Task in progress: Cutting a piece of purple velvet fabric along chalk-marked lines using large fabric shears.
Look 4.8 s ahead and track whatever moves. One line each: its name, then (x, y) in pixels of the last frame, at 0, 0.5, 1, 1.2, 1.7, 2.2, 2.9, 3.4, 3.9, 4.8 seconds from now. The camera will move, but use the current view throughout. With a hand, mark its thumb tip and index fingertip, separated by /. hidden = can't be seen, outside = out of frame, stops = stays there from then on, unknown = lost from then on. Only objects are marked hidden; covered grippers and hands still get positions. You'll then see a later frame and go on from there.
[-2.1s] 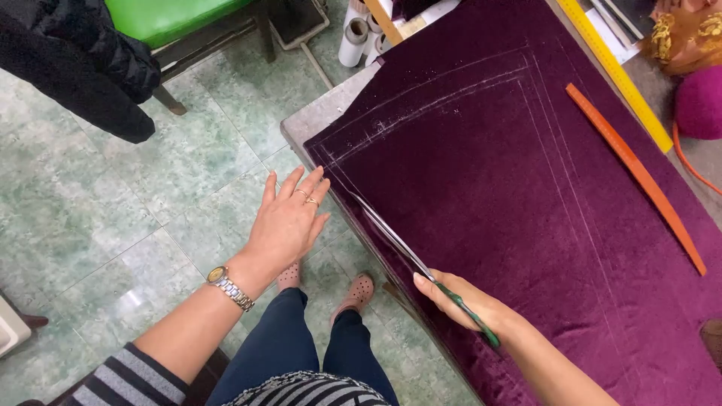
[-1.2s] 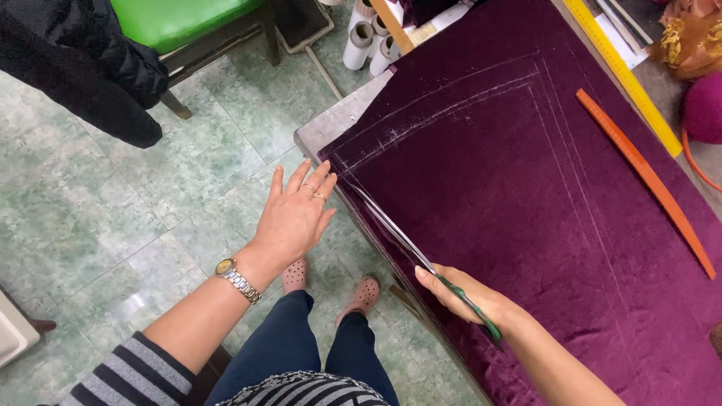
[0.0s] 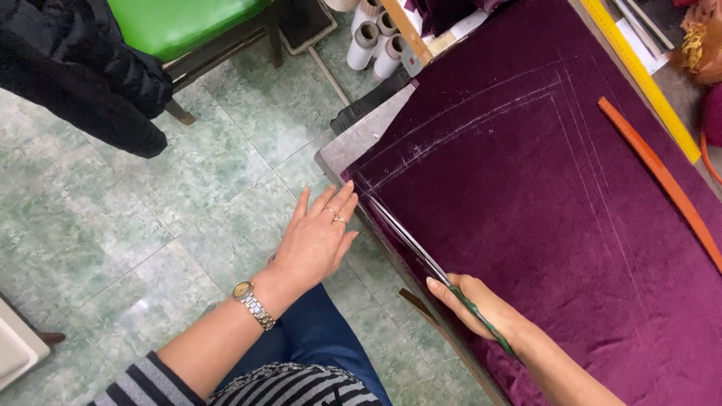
green-handled fabric shears: (444, 280) (436, 272) (430, 274) (423, 267) (419, 262) (456, 278) outside outside outside outside
purple velvet offcut strip: (431, 295) (421, 294) (414, 288) (408, 281) (403, 272) (432, 301) (508, 401) outside outside outside
left hand: (356, 234)/(355, 196) (340, 177)/(340, 176) (339, 183)/(338, 186) (338, 184)/(336, 189) (337, 184)/(336, 187) (340, 212)/(336, 205) (477, 400)/(495, 396) outside outside outside
right hand: (429, 283)/(455, 301) (421, 277)/(443, 296) (416, 278)/(442, 296) (412, 273)/(435, 293) (405, 265)/(428, 286) (443, 291)/(464, 314) outside outside outside outside

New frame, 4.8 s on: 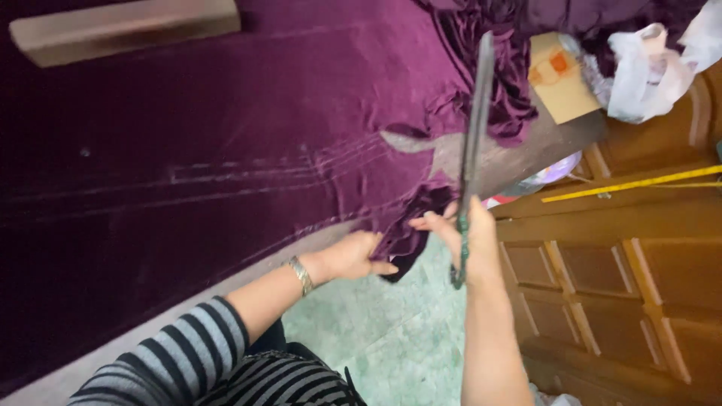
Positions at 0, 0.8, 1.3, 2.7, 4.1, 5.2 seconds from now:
green-handled fabric shears: (468, 180) (475, 139) (492, 114) (461, 109) (399, 88) (369, 85)
purple velvet offcut strip: (406, 235) (456, 173) (458, 205) hidden outside outside
left hand: (395, 272)/(380, 260) (455, 157)/(459, 168) (437, 213)/(448, 204) (53, 2)/outside (417, 174)/(400, 164) (360, 161)/(349, 152)
right hand: (426, 213)/(445, 212) (463, 169)/(469, 164) (480, 133)/(492, 133) (448, 122)/(461, 124) (404, 110)/(412, 97) (384, 109)/(392, 98)

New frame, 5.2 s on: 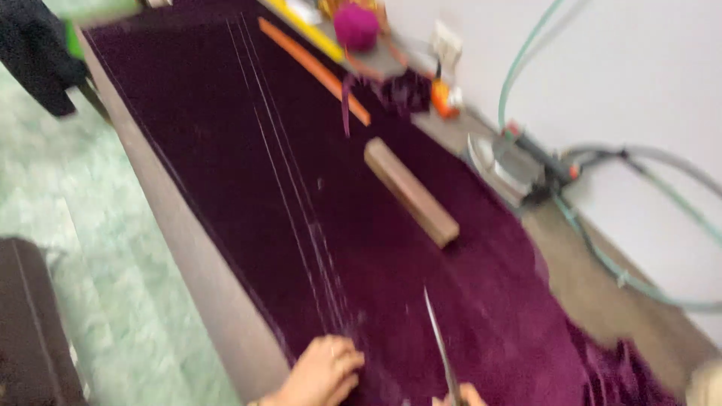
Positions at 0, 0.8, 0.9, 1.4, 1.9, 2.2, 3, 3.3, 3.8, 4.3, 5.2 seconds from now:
green-handled fabric shears: (448, 370) outside outside outside outside outside outside outside outside outside outside
left hand: (357, 375)/(363, 359) outside outside outside outside outside outside outside outside outside (279, 363)/(295, 341)
right hand: (432, 399)/(447, 405) outside outside outside outside outside outside outside outside outside outside

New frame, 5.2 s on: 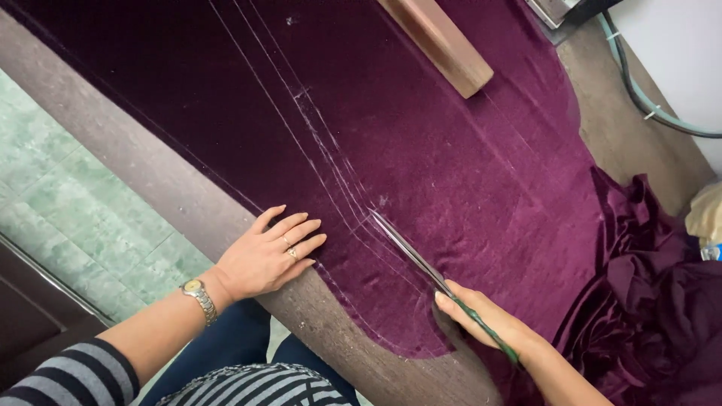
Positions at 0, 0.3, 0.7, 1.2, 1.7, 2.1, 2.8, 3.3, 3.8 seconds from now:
green-handled fabric shears: (444, 288) (438, 285) (432, 285) (427, 286) (419, 283) (417, 284) (408, 269) (399, 254) (396, 249)
right hand: (437, 298)/(442, 311) (430, 296)/(431, 307) (424, 296)/(430, 309) (418, 294)/(431, 313) (410, 290)/(421, 309) (409, 290)/(421, 310) (396, 274)/(413, 294) (387, 261)/(402, 282) (385, 252)/(404, 276)

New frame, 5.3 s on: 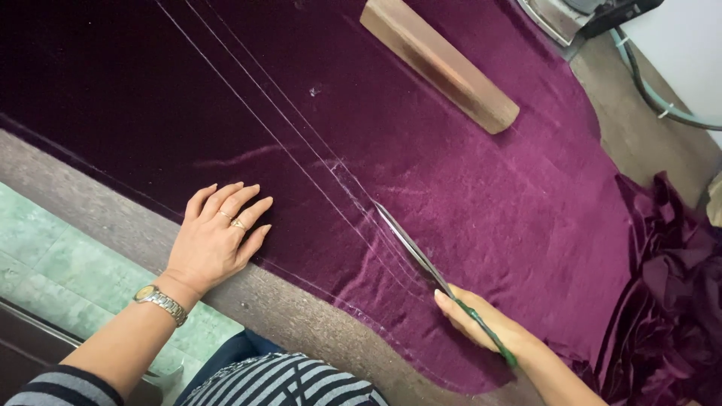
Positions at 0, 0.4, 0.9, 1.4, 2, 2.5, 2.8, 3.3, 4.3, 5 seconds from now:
green-handled fabric shears: (443, 284) (443, 284) (439, 277) (434, 272) (423, 254) (425, 255) (412, 235) (409, 234) (390, 207) (377, 187)
left hand: (269, 225)/(271, 200) (269, 225)/(272, 200) (270, 224)/(274, 198) (270, 224)/(275, 199) (268, 224)/(272, 200) (267, 224)/(272, 199) (267, 224)/(271, 200) (266, 225)/(270, 200) (262, 224)/(265, 198) (101, 137)/(85, 98)
right hand: (436, 297)/(450, 313) (434, 292)/(445, 309) (430, 284)/(437, 302) (425, 279)/(446, 296) (414, 262)/(432, 281) (414, 263)/(435, 280) (403, 243)/(424, 261) (398, 239)/(423, 256) (378, 216)/(401, 230) (367, 196)/(385, 214)

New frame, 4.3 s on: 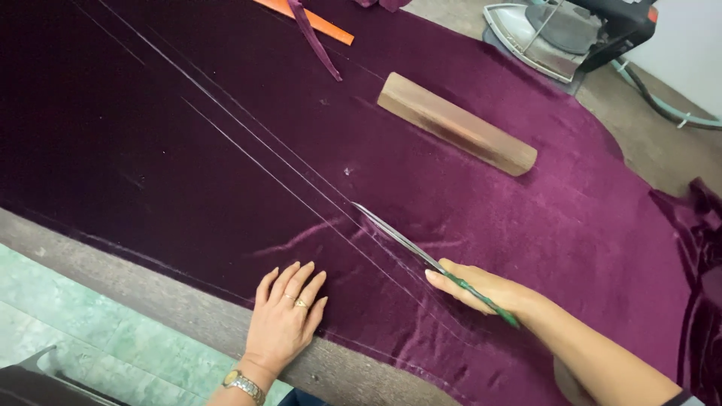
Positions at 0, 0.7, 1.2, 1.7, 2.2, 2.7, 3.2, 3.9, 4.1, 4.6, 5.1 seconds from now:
green-handled fabric shears: (437, 265) (421, 249) (420, 250) (403, 238) (397, 232) (381, 220) (374, 213) (356, 203) (343, 192) (337, 186) (321, 171)
left hand: (324, 299)/(324, 274) (183, 243)/(170, 215) (186, 240)/(176, 211) (187, 239)/(176, 211) (186, 239)/(175, 211) (186, 240)/(175, 212) (184, 239)/(175, 212) (181, 238)/(172, 211) (180, 238)/(171, 210) (166, 235)/(159, 206) (70, 173)/(57, 144)
right hand: (427, 275)/(450, 285) (414, 259)/(433, 273) (410, 258)/(433, 273) (395, 247)/(416, 262) (388, 242)/(413, 255) (372, 229)/(397, 242) (364, 222)/(387, 235) (345, 209)/(371, 221) (330, 199)/(359, 212) (326, 193)/(355, 205) (313, 180)/(329, 195)

